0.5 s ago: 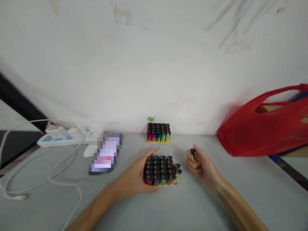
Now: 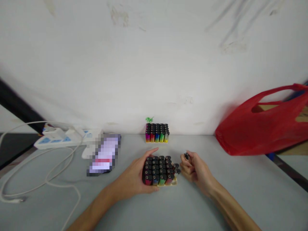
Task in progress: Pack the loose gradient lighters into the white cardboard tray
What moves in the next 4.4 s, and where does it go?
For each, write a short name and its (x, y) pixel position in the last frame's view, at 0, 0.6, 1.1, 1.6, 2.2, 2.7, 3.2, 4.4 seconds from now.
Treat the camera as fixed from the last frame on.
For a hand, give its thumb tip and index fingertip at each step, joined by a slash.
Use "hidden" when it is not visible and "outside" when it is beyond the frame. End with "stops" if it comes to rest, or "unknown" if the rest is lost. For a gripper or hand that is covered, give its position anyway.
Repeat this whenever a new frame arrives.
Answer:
yellow gradient lighter: (188, 158) (188, 157) (190, 158) (189, 160) (191, 179) (179, 180) (178, 181) (176, 177)
right hand: (183, 151)/(189, 166) (184, 147)/(191, 166) (186, 150)/(194, 164) (184, 147)/(181, 157) (194, 179)/(186, 174) (180, 190)/(176, 180) (178, 189)/(173, 181) (176, 179)/(172, 157)

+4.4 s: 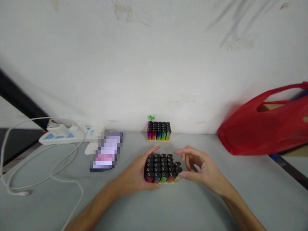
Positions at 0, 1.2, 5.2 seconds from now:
yellow gradient lighter: (178, 175) (187, 169) (189, 167)
cardboard tray of gradient lighters: (162, 169) (174, 161) (175, 159)
left hand: (160, 188)/(161, 148) (160, 184)/(154, 139) (154, 162)/(155, 144)
right hand: (177, 177)/(174, 156) (176, 176)/(174, 149) unknown

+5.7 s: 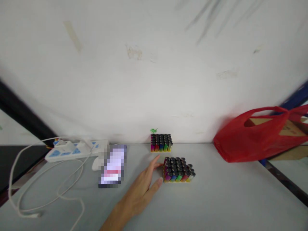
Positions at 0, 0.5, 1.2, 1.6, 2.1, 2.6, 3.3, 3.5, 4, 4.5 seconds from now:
cardboard tray of gradient lighters: (178, 170) (178, 170) (173, 171) (165, 190) (172, 190) stops
left hand: (161, 177)/(159, 156) (166, 193)/(161, 157) (166, 193)/(166, 163) (171, 203)/(165, 159) (175, 208)/(165, 158) (175, 208)/(164, 157) (172, 206)/(163, 156) (168, 206)/(162, 157) (174, 213)/(164, 160) (169, 207)/(164, 160)

